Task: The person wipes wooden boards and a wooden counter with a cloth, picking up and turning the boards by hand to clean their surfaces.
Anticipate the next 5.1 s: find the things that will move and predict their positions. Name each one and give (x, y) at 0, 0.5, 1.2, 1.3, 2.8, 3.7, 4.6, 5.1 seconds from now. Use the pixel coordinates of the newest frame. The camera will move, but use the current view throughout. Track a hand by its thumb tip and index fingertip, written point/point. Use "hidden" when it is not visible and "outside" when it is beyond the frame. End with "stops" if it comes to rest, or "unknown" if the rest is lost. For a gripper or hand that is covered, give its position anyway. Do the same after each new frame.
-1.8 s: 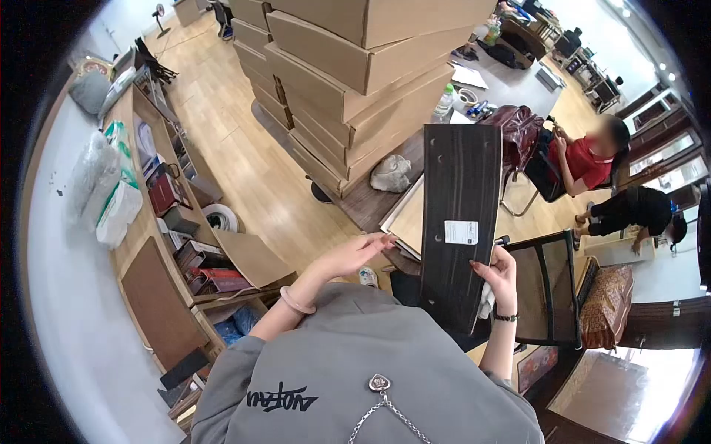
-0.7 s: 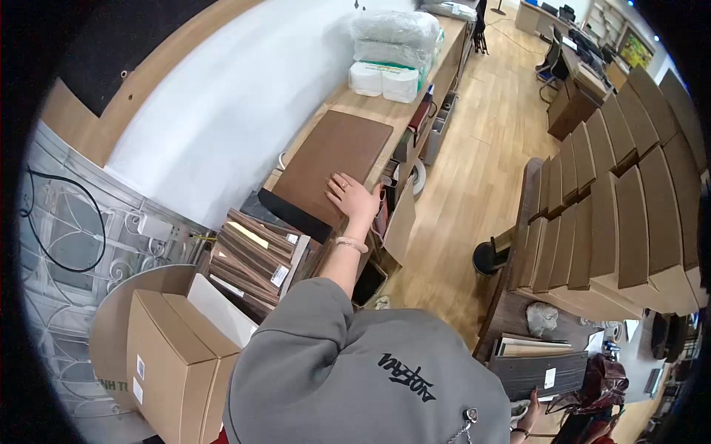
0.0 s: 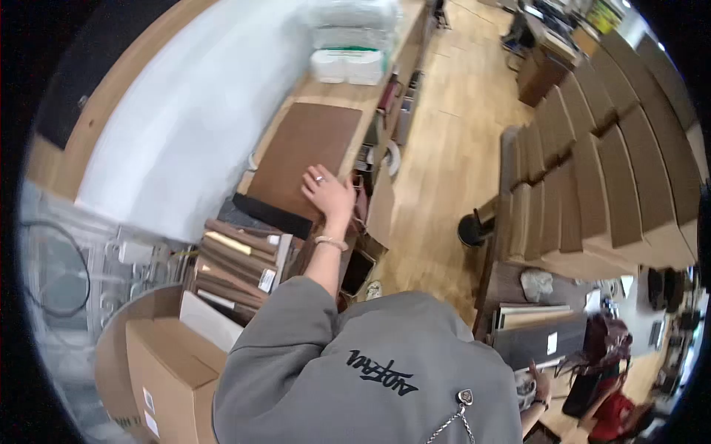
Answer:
wide brown wooden board: (304, 159) (304, 159) (304, 159) (305, 158) (369, 136) (582, 338) (561, 341) (553, 338)
white cloth: (524, 388) (506, 384) (473, 281) (410, 242) (397, 155) (534, 417) (535, 392) (530, 390)
left hand: (346, 178)/(316, 165) (347, 175)/(317, 164) (344, 177)/(312, 166) (344, 176)/(312, 165) (396, 178)/(385, 144) (526, 289)/(515, 291) (537, 319)/(521, 306) (541, 292)/(548, 288)
right hand: (531, 370)/(526, 369) (528, 368)/(531, 373) (495, 250)/(495, 257) (423, 205)/(428, 204) (406, 127)/(405, 124) (580, 390)/(585, 384) (558, 366)/(553, 364) (550, 365)/(544, 370)

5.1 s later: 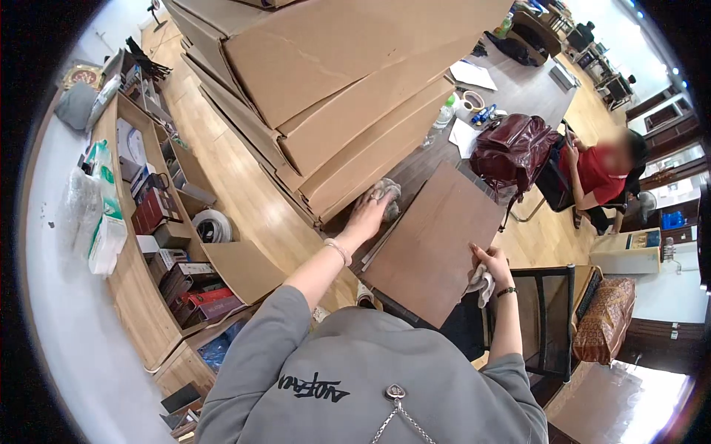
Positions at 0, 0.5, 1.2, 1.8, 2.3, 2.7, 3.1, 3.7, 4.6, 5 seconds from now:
wide brown wooden board: (433, 244) (426, 244) (357, 336) (357, 336) hidden hidden hidden hidden hidden hidden
white cloth: (481, 283) (479, 276) (431, 254) (334, 391) hidden hidden hidden hidden hidden hidden
grey wiping cloth: (386, 198) (366, 229) (286, 278) (173, 283) (142, 273) (133, 300) (147, 306) (161, 331) (158, 374) (160, 379)
left hand: (384, 209)/(387, 198) (348, 243)/(354, 223) (263, 290)/(257, 276) (155, 307)/(149, 292) (119, 308)/(118, 301) (115, 338)/(116, 333) (141, 316)/(133, 319) (178, 350)/(172, 371) (184, 429)/(176, 436) (184, 425)/(181, 437)
right hand: (475, 246)/(475, 254) (473, 238)/(477, 248) (420, 238)/(435, 223) (172, 321)/(167, 304) (131, 243)/(132, 241) (120, 269)/(122, 270) (130, 299)/(120, 292) (168, 343)/(162, 356) (169, 391)/(165, 399) (170, 393)/(168, 401)

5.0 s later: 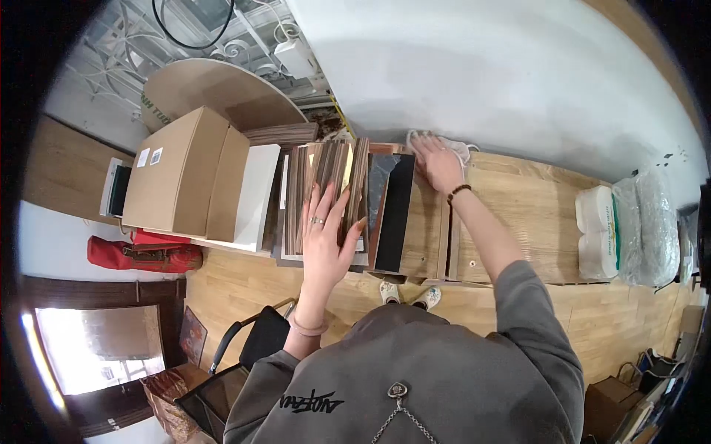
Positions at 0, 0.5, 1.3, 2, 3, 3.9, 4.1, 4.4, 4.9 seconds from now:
grey wiping cloth: (442, 152) (450, 173) (528, 220) (497, 208) (449, 237) (567, 258) (563, 256) (550, 257) (552, 260)
left hand: (356, 226)/(344, 196) (358, 224)/(346, 194) (436, 308)/(450, 276) (424, 300)/(439, 262) (428, 294)/(415, 241) (587, 234)/(576, 237) (607, 235)/(584, 243) (607, 233)/(587, 238) (606, 228)/(589, 237)
right hand: (418, 162)/(412, 144) (422, 187)/(414, 166) (514, 228)/(519, 207) (473, 212)/(477, 188) (424, 266)/(416, 245) (540, 255)/(547, 236) (541, 273)/(545, 254) (535, 257)/(539, 241) (538, 271)/(538, 255)

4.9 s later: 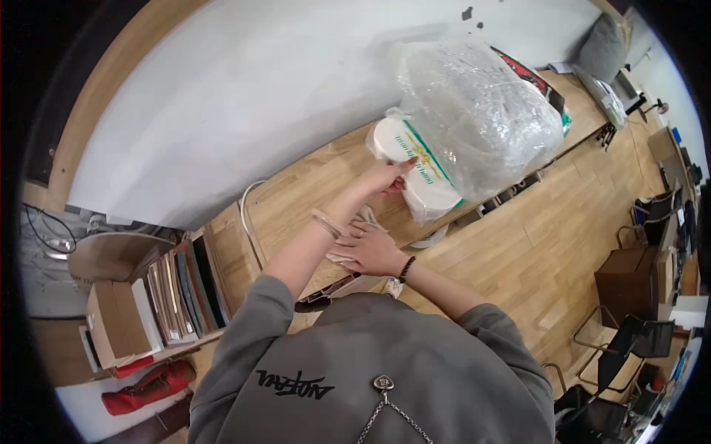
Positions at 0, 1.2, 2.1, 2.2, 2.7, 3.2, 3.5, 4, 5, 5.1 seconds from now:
grey wiping cloth: (353, 240) (339, 208) (539, 229) (559, 217) (559, 151) (555, 144) (558, 146) (543, 168) (449, 247) (448, 246)
left hand: (413, 159)/(404, 181) (414, 156)/(412, 171) (406, 161)/(404, 175) (403, 165)/(404, 178) (400, 167)/(399, 181) (402, 170)/(405, 183) (401, 171)/(407, 181) (390, 159)/(397, 167) (305, 223)/(317, 227) (314, 218)/(326, 221)
right hand: (341, 261)/(331, 246) (327, 243)/(318, 219) (557, 216)/(545, 213) (576, 204)/(569, 197) (572, 129)/(570, 125) (560, 116)/(562, 111) (562, 117)/(559, 113) (530, 169)/(535, 164) (444, 239)/(445, 226) (444, 239)/(446, 226)

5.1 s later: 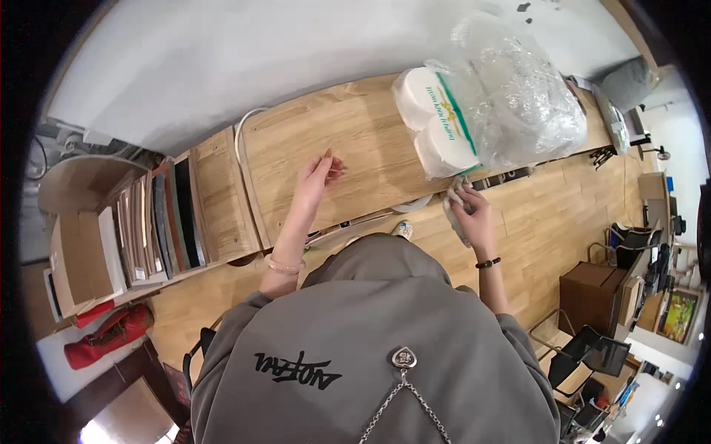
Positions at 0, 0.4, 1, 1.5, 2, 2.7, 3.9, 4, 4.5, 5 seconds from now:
grey wiping cloth: (457, 211) (492, 202) (561, 163) (564, 156) (566, 156) (565, 163) (595, 118) (585, 120) (567, 83) (565, 82)
pack of white paper rolls with green lettering: (437, 122) (437, 122) (433, 93) (467, 140) (487, 151) (526, 134) (551, 131) stops
green toilet paper pack: (579, 130) (579, 130) (568, 124) (566, 125) (570, 124) (570, 121) (556, 109) stops
pink tissue pack: hidden hidden (571, 99) (578, 109) (584, 114) (586, 110) (567, 106) (567, 106) (567, 106) (561, 101)
left hand: (327, 152)/(338, 159) (413, 148)/(404, 138) (430, 122)/(428, 112) (452, 97)/(445, 98) (442, 85)/(433, 105) (418, 103)/(416, 98) (577, 138)/(578, 130) (579, 138)/(580, 132) (577, 141)/(575, 140) (576, 138)/(575, 131)
right hand: (455, 203)/(458, 190) (494, 194)/(484, 187) (571, 138)/(562, 134) (569, 130)/(563, 141) (574, 130)/(570, 145) (574, 140)/(565, 148) (589, 118)/(590, 108) (582, 129)/(580, 117) (563, 92)/(559, 83) (561, 90)/(557, 80)

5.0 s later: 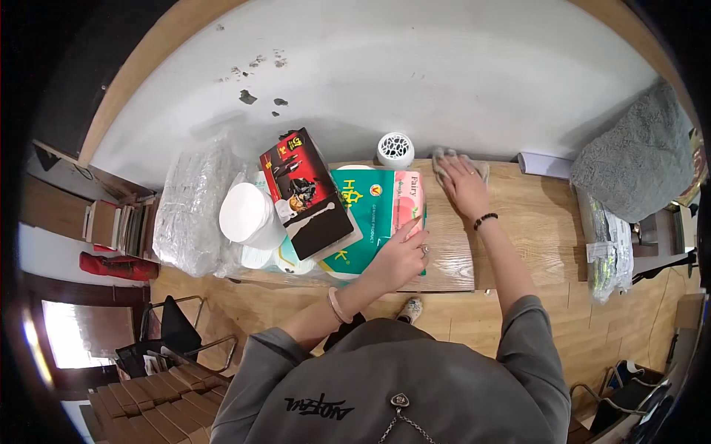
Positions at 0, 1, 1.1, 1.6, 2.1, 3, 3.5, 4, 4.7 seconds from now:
grey wiping cloth: (459, 169) (492, 206) (459, 227) (531, 254) (528, 243) (559, 195) (556, 205) (514, 206) (457, 249)
green toilet paper pack: (358, 220) (361, 198) (361, 200) (359, 222) stops
left hand: (415, 271)/(417, 259) (408, 248)/(419, 249) (413, 247)/(423, 248) (464, 300)/(487, 275) (457, 314)/(477, 273) (459, 303)/(474, 266) (467, 298)/(478, 262) (458, 308)/(444, 284) (453, 312)/(440, 286)
right hand: (442, 184)/(438, 166) (456, 216)/(461, 197) (439, 242)/(441, 221) (513, 254)/(524, 234) (504, 244)/(517, 225) (547, 201)/(550, 185) (540, 210)/(543, 192) (492, 217)/(489, 194) (452, 257)/(437, 239)

